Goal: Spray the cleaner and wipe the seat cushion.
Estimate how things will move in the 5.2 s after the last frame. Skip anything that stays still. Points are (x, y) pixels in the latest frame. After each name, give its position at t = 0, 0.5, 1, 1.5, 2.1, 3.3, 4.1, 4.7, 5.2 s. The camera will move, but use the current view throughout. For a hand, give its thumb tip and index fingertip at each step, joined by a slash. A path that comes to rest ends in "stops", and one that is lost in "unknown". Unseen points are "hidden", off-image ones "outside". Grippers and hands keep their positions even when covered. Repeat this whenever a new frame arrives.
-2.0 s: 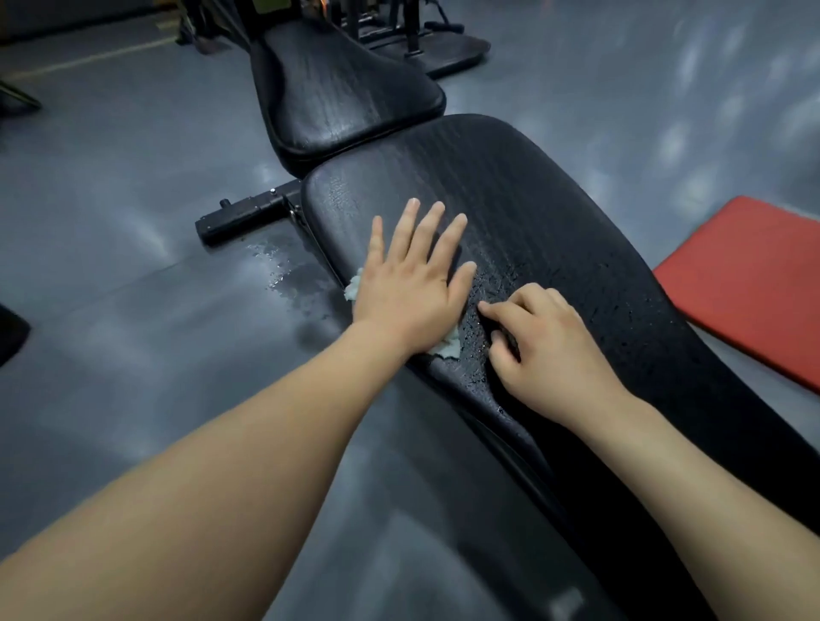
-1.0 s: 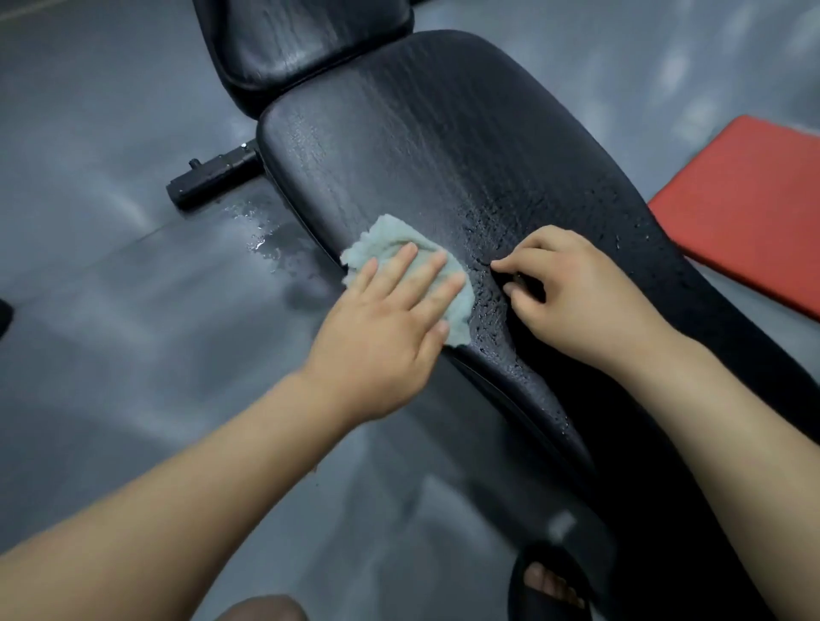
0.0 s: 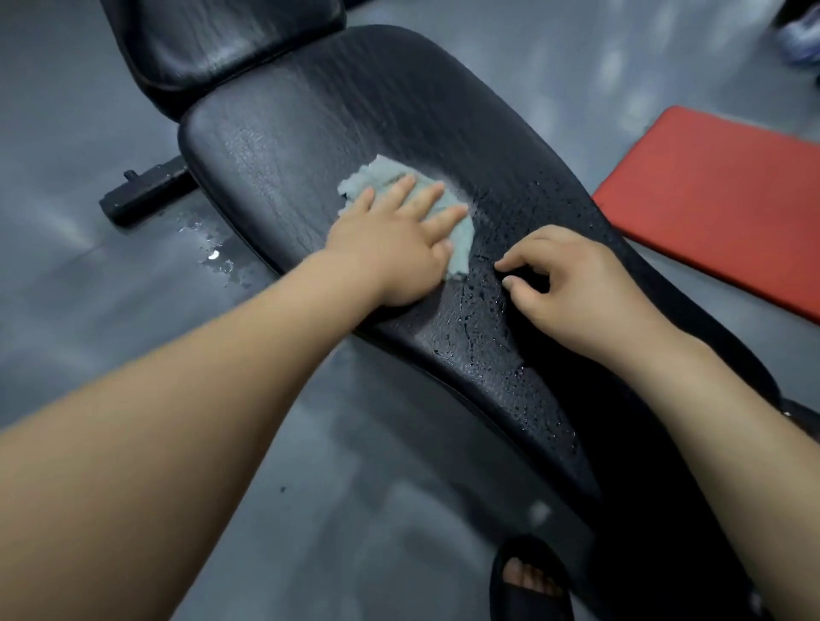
light blue-green cloth: (407, 205) (445, 179) (425, 212) (445, 108) (402, 68) (582, 260) (520, 238) (538, 191) (576, 254)
left hand: (447, 234)/(461, 194) (483, 213)/(497, 173) (381, 234)/(371, 220) (380, 247)/(375, 220) (380, 254)/(373, 220) stops
right hand: (511, 282)/(499, 270) (528, 270)/(516, 270) (448, 228)/(427, 202) (445, 122)/(450, 87) (394, 77)/(400, 49) (590, 256)/(622, 224) (495, 282)/(511, 225) (534, 178)/(554, 146) (561, 248)/(595, 204)

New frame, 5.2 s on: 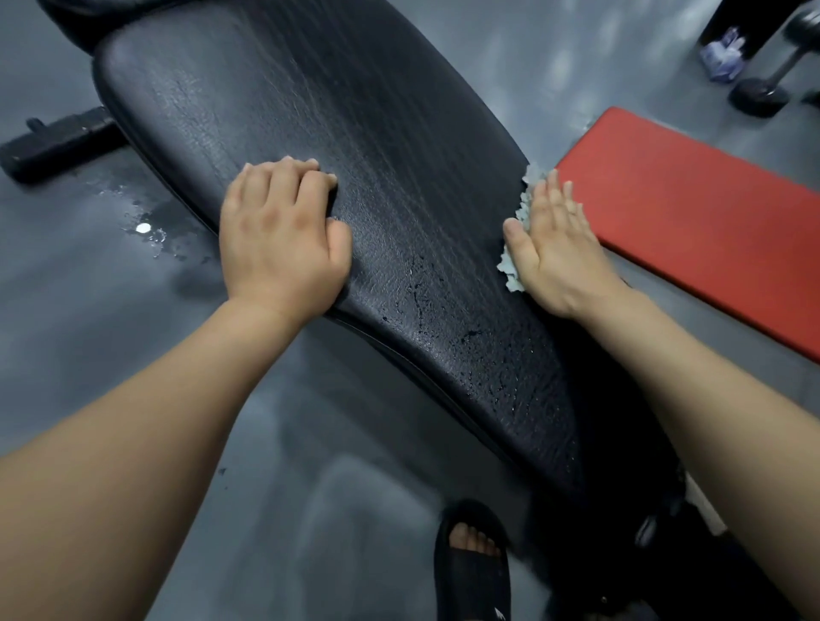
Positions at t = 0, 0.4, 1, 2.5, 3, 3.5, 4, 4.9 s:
light blue-green cloth: (523, 230) (386, 243) (427, 260) (449, 385) (483, 314) (554, 232) (562, 243) (622, 275)
left hand: (324, 217)/(319, 184) (315, 215)/(318, 186) (314, 218)/(318, 192) (311, 217)/(312, 195) (337, 222)/(324, 203) (492, 253)/(495, 233) (525, 246)/(525, 196) (530, 255)/(537, 219)
right hand: (510, 223)/(542, 184) (353, 319)/(368, 243) (411, 311)/(410, 235) (474, 392)/(468, 388) (501, 323)/(502, 318) (573, 234)/(573, 226) (576, 242)/(577, 238) (644, 283)/(641, 282)

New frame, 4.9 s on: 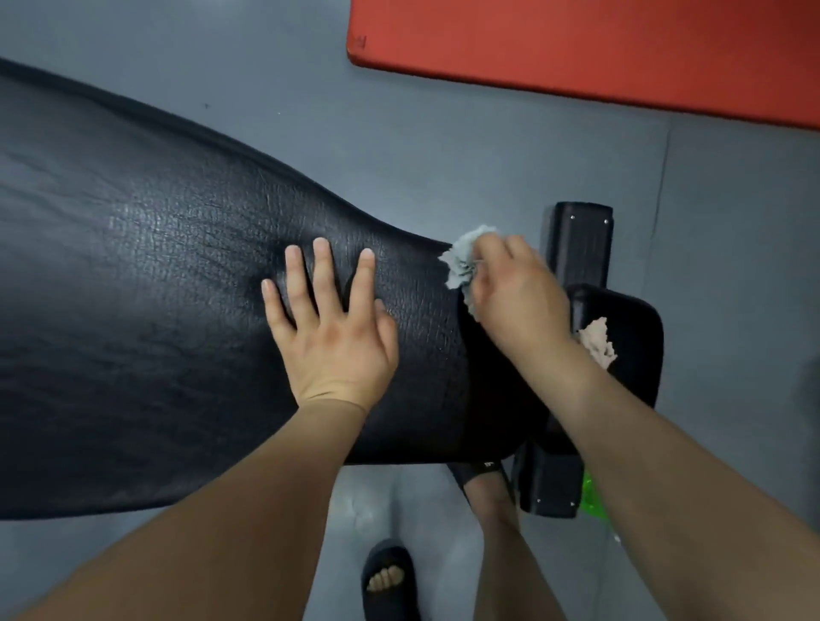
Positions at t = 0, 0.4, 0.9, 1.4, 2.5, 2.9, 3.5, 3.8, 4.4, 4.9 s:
light blue-green cloth: (464, 260) (518, 352) (508, 350) (487, 308) (438, 329) (445, 437) (452, 457) (441, 468) (428, 400) (434, 459)
left hand: (373, 303)/(359, 252) (375, 306)/(358, 253) (377, 307)/(358, 256) (378, 311)/(363, 258) (372, 398)/(363, 351) (373, 401)/(363, 351) (371, 401)/(363, 351) (370, 399)/(363, 350) (367, 400)/(361, 354) (371, 411)/(368, 361)
right hand: (485, 266)/(483, 257) (537, 359)/(532, 350) (523, 357)/(522, 347) (510, 308)/(499, 291) (465, 315)/(444, 300) (470, 426)/(444, 426) (473, 450)/(452, 447) (456, 460)/(442, 459) (446, 391)/(433, 385) (440, 454)/(441, 447)

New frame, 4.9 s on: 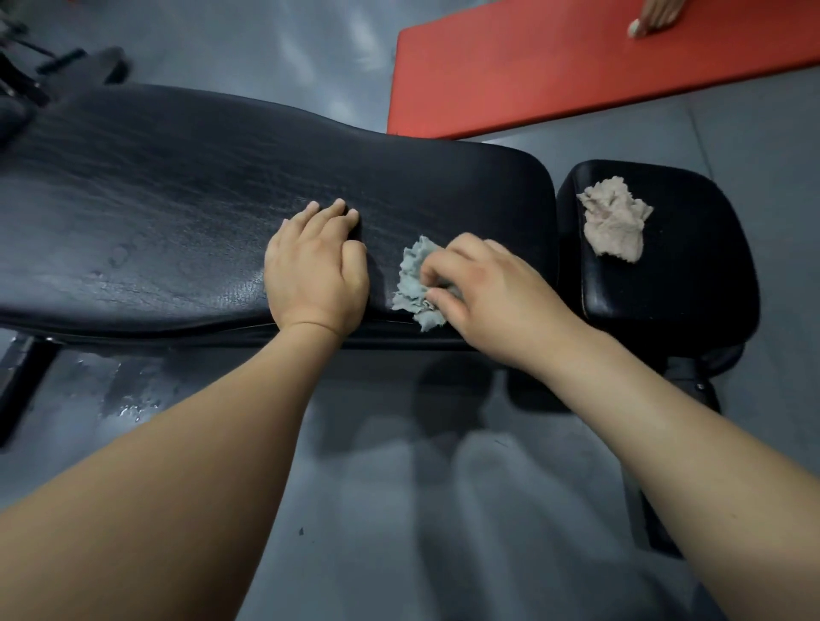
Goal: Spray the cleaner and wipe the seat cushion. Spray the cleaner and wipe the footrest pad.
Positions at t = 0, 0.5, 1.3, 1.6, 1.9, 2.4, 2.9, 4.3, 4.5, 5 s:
light blue-green cloth: (418, 283) (511, 281) (483, 153) (485, 270) (476, 180) (479, 239) (472, 236) stops
beige cloth: (614, 219) (614, 219) (614, 219) (614, 219) (614, 219) (614, 219) (614, 219) (634, 186) (630, 198) (605, 214)
green spray bottle: (790, 529) (790, 529) (790, 529) (790, 529) (790, 529) (790, 529) (790, 529) outside outside outside
left hand: (347, 238)/(351, 215) (384, 218)/(366, 220) (437, 234)/(432, 214) (436, 227)/(429, 219) (434, 228)/(425, 225) (445, 241)/(451, 219) (668, 349)/(665, 322) (664, 255)/(658, 231) (636, 225)/(634, 213) (611, 227)/(594, 227)
right hand: (431, 294)/(431, 284) (551, 311)/(540, 287) (513, 177)/(494, 119) (519, 304)/(481, 263) (513, 205)/(471, 163) (504, 241)/(482, 219) outside outside/(805, 314) outside/(783, 312) (819, 289)/(764, 307)

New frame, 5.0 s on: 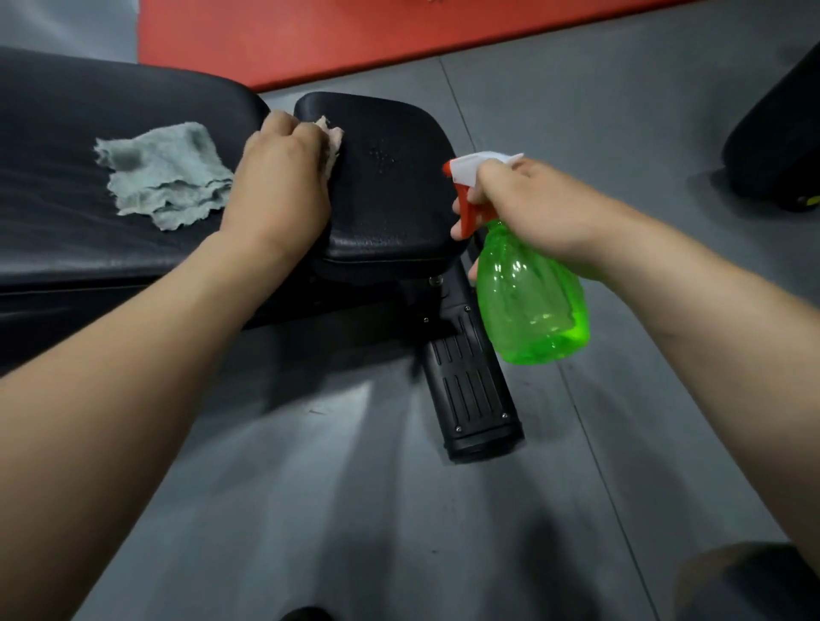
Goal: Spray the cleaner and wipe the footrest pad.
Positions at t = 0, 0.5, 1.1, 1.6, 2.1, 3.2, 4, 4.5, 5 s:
beige cloth: (329, 145) (329, 127) (421, 174) (414, 178) (367, 201) (369, 196) (370, 207) (382, 216) (360, 224)
green spray bottle: (525, 279) (518, 254) (537, 306) (529, 319) stops
left hand: (318, 150)/(310, 154) (314, 130)/(315, 115) (411, 176)/(411, 167) (400, 183)/(394, 146) (355, 214)/(339, 209) (320, 175)/(299, 109) (288, 159)/(331, 126) (307, 173)/(338, 178) (320, 186)/(317, 208)
right hand: (468, 179)/(452, 210) (476, 127)/(467, 179) (551, 294)/(562, 283) (502, 158)/(493, 179) (394, 144)/(397, 169) (436, 200)/(407, 155) (410, 157)/(422, 162) (450, 184)/(436, 163) (435, 167)/(442, 172)

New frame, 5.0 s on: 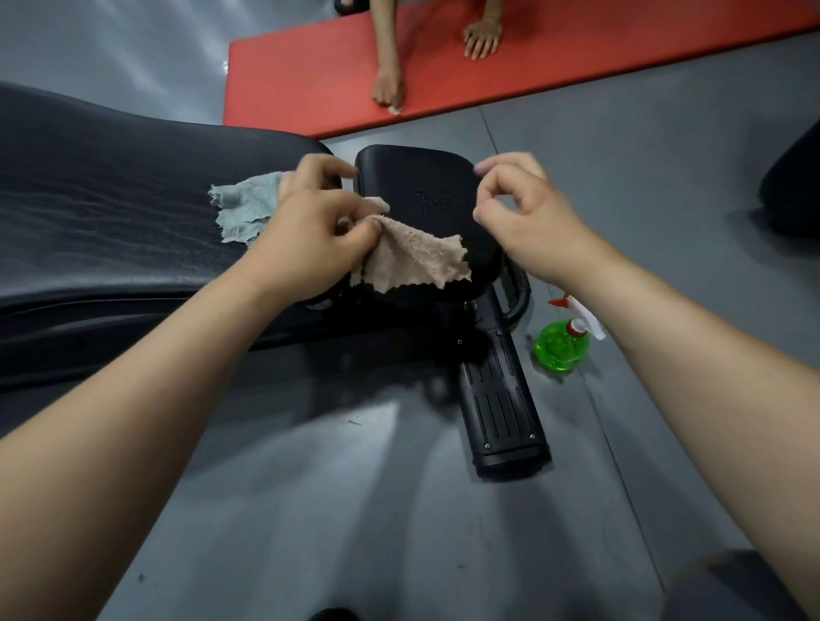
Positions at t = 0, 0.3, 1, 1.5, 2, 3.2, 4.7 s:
light blue-green cloth: (247, 206) (247, 206) (247, 206) (247, 206) (247, 206) (247, 206) (283, 198)
beige cloth: (407, 253) (409, 242) (390, 250) (374, 188) (363, 156) (434, 212) (402, 247)
left hand: (379, 223)/(375, 240) (384, 202)/(390, 208) (349, 229)/(354, 227) (344, 227)/(341, 232) (343, 230)/(340, 235) (347, 233)/(340, 235) (310, 219)/(275, 178)
right hand: (472, 208)/(478, 212) (445, 230)/(442, 230) (396, 258)/(371, 230) (378, 191)/(364, 171) (366, 139)/(364, 142) (443, 208)/(440, 203) (413, 243)/(407, 231)

